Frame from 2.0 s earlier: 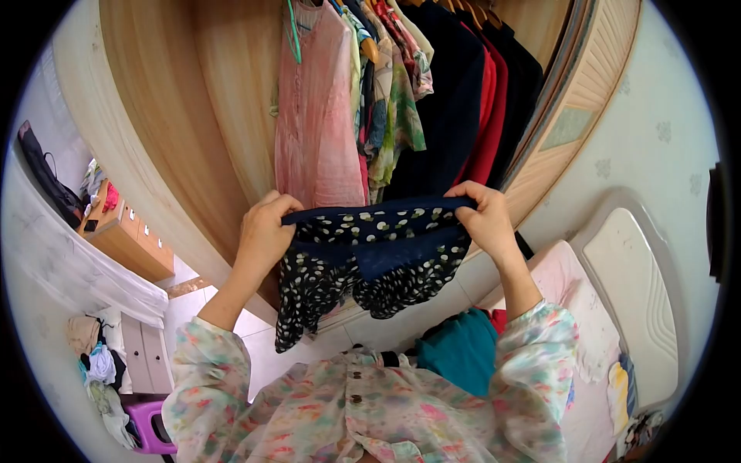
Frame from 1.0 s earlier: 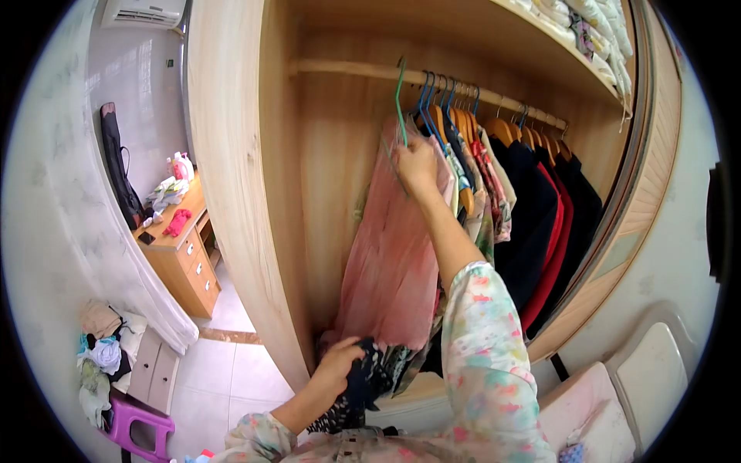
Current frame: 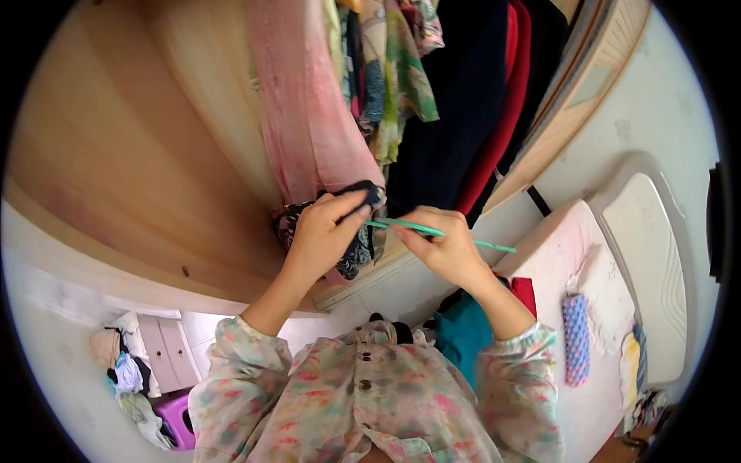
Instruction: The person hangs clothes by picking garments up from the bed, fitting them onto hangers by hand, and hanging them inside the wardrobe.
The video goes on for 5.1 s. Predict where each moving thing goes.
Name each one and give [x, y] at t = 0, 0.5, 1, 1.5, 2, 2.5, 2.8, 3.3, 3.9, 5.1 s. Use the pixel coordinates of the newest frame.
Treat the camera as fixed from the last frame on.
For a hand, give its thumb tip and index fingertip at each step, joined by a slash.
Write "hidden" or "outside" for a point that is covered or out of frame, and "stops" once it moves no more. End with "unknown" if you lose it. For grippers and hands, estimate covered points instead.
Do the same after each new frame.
navy blouse with white dots: [347, 237] [342, 254] [353, 249] [379, 256] [387, 280] [373, 287] [400, 260] [410, 244] [388, 169] [283, 88]
green plastic hanger: [423, 229] [418, 167] [367, 128] [374, 189] [357, 242] [363, 244] [323, 223] [389, 113] outside outside
left hand: [363, 210]/[365, 197] [368, 173]/[374, 173] [309, 181]/[313, 163] [328, 232]/[326, 220] [349, 251]/[346, 244] [344, 247]/[342, 239] [302, 230]/[293, 206] [279, 148]/[270, 146] [203, 21]/[198, 24] [276, 142]/[277, 136]
right hand: [404, 232]/[398, 225] [448, 233]/[473, 206] [473, 257]/[472, 244] [546, 211]/[542, 192] [511, 254]/[518, 241] [465, 316]/[443, 293] [536, 220]/[539, 182] [575, 220]/[575, 217] [581, 207]/[594, 126] [289, 32]/outside

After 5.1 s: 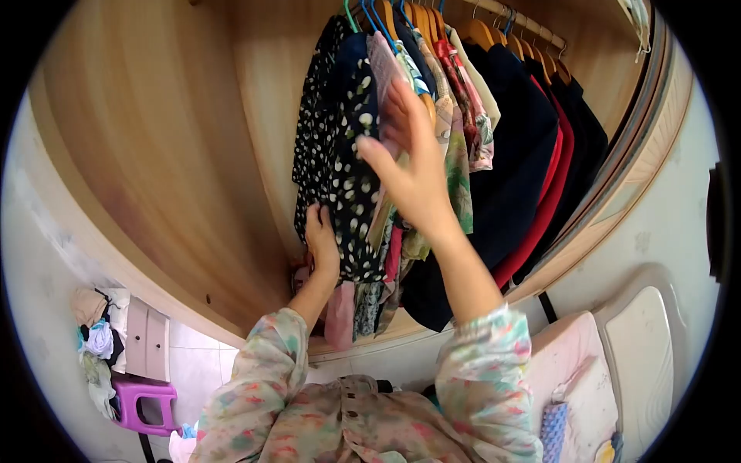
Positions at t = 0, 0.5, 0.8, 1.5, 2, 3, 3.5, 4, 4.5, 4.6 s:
navy blouse with white dots: [339, 156] [345, 209] stops
teal top on purple hanger: [469, 450] [469, 450] [469, 450] [469, 450] outside outside [473, 440] [420, 406] [383, 329] [360, 324]
left hand: [323, 211]/[324, 205] [353, 325]/[346, 317] [365, 348]/[363, 342] [375, 394]/[373, 391] [370, 389]/[369, 387] [424, 396]/[426, 393] [450, 359]/[461, 355] [403, 294]/[407, 290] [301, 167]/[304, 158] [279, 158]/[280, 146]
right hand: [369, 142]/[392, 91] outside outside outside outside outside outside [496, 449]/[509, 444] [514, 399]/[517, 385] [460, 413]/[461, 388]

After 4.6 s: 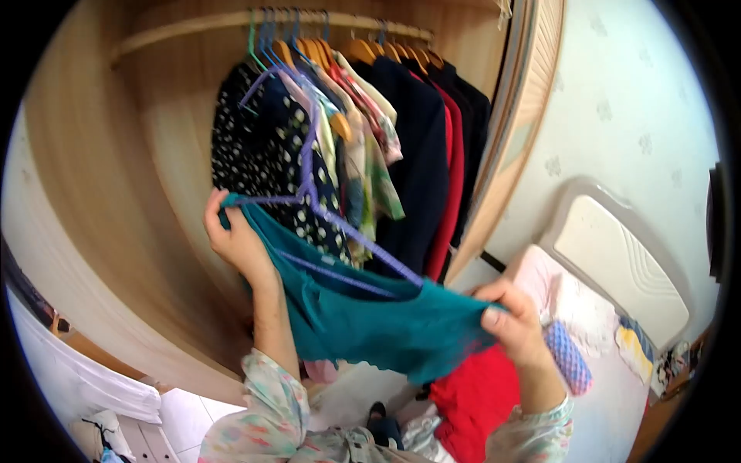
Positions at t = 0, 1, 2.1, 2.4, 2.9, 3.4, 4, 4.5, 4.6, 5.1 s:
teal top on purple hanger: [359, 313] [242, 181] [304, 277] stops
bright red top on blue hanger: [475, 394] [475, 394] [475, 394] [488, 418] [484, 413] [495, 375] [422, 379] [404, 402] [397, 388] [365, 308]
left hand: [229, 202]/[225, 192] [273, 160]/[248, 142] [420, 364]/[415, 352] [428, 365]/[425, 357] [455, 368]/[453, 361] [462, 363]/[455, 354] [458, 388]/[463, 361] [359, 338]/[322, 313] [337, 330]/[292, 305] [330, 328]/[323, 316]
right hand: [484, 313]/[470, 301] [271, 115]/[275, 106] [511, 454]/[515, 455] outside [529, 434]/[529, 438] [495, 413]/[495, 415] [478, 421]/[469, 401] [494, 457]/[484, 435] [496, 450]/[480, 429] [447, 349]/[389, 308]

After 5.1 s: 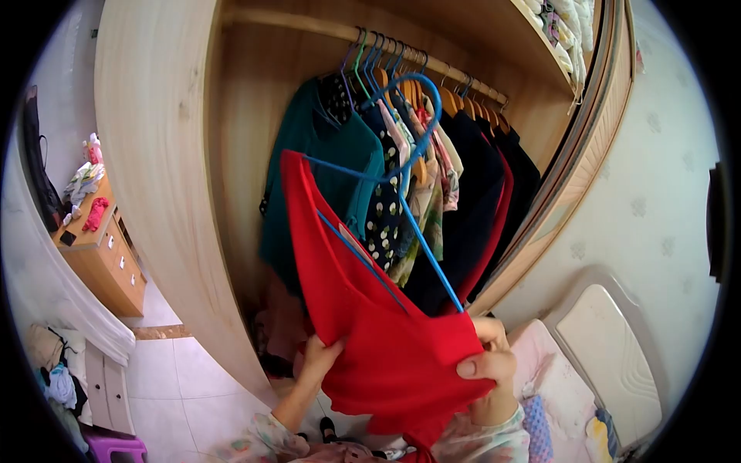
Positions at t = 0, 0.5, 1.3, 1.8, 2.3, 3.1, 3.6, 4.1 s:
bright red top on blue hanger: [382, 330] [332, 226] [311, 174] [316, 167] [298, 240] stops
dark red collared shirt on wooden hanger: [485, 401] [485, 401] [485, 401] [485, 401] [485, 401] outside [442, 459] [485, 448]
left hand: [345, 338]/[341, 326] [300, 285]/[304, 277] [323, 171]/[318, 161] [343, 212]/[341, 199] [356, 306]/[351, 301] [407, 391]/[404, 383] [427, 407]/[423, 403] [425, 400]/[423, 396]
right hand: [469, 371]/[435, 331] [372, 134]/[362, 126] [347, 105]/[337, 112] [371, 204]/[384, 172] [418, 424]/[419, 420] outside outside outside

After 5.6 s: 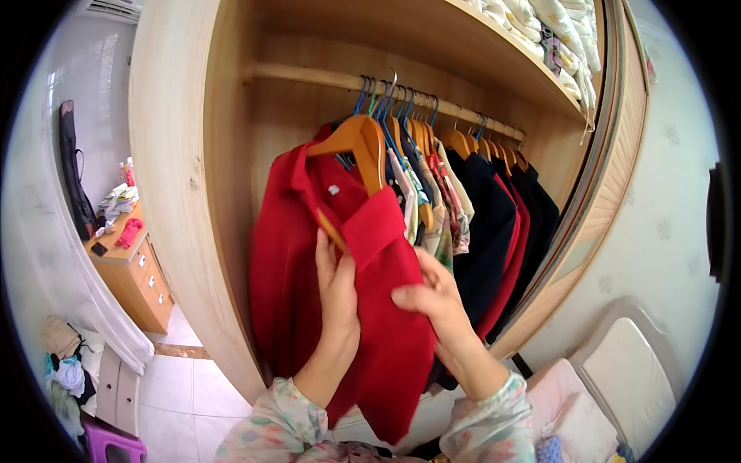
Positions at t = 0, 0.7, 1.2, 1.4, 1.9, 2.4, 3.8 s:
dark red collared shirt on wooden hanger: [342, 278] [346, 241] [368, 255] [380, 259] [481, 417] stops
left hand: [347, 244]/[329, 225] [348, 141]/[328, 127] [374, 161]/[359, 153] [372, 167]/[354, 156] [398, 302]/[382, 281] [409, 404]/[409, 385] [460, 444]/[468, 425]
right hand: [397, 295]/[387, 253] [351, 168]/[348, 159] [367, 181]/[370, 167] [364, 203]/[376, 181] outside outside outside

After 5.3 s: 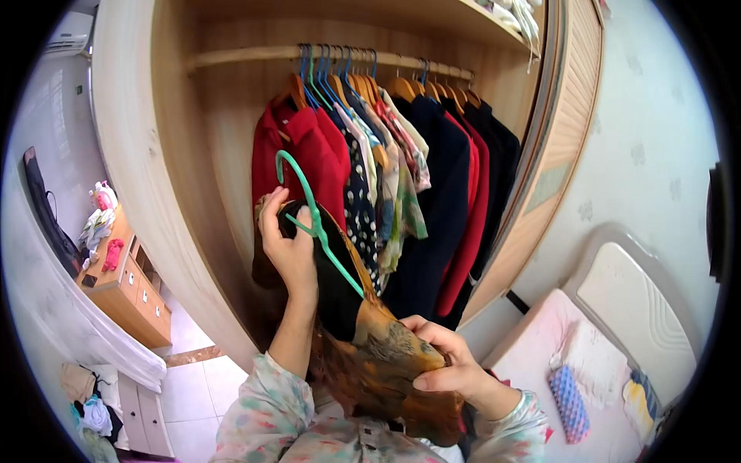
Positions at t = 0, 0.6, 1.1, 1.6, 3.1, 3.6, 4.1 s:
mustard patterned shirt on green hanger: [365, 341] [283, 186] [286, 183] [358, 198] stops
black garment on wooden hanger: [490, 390] [490, 390] [490, 390] [490, 390] [478, 447] [487, 424] [468, 394]
left hand: [304, 211]/[287, 195] [323, 229]/[293, 202] [300, 216]/[291, 198] [324, 264]/[317, 258] [435, 387]/[434, 384] [431, 381]/[429, 377] [462, 327]/[465, 297]
right hand: [417, 384]/[407, 355] [314, 132]/[311, 128] [294, 123]/[293, 127] [354, 283]/[358, 255] outside [490, 451]/[502, 443] [528, 439]/[533, 429]

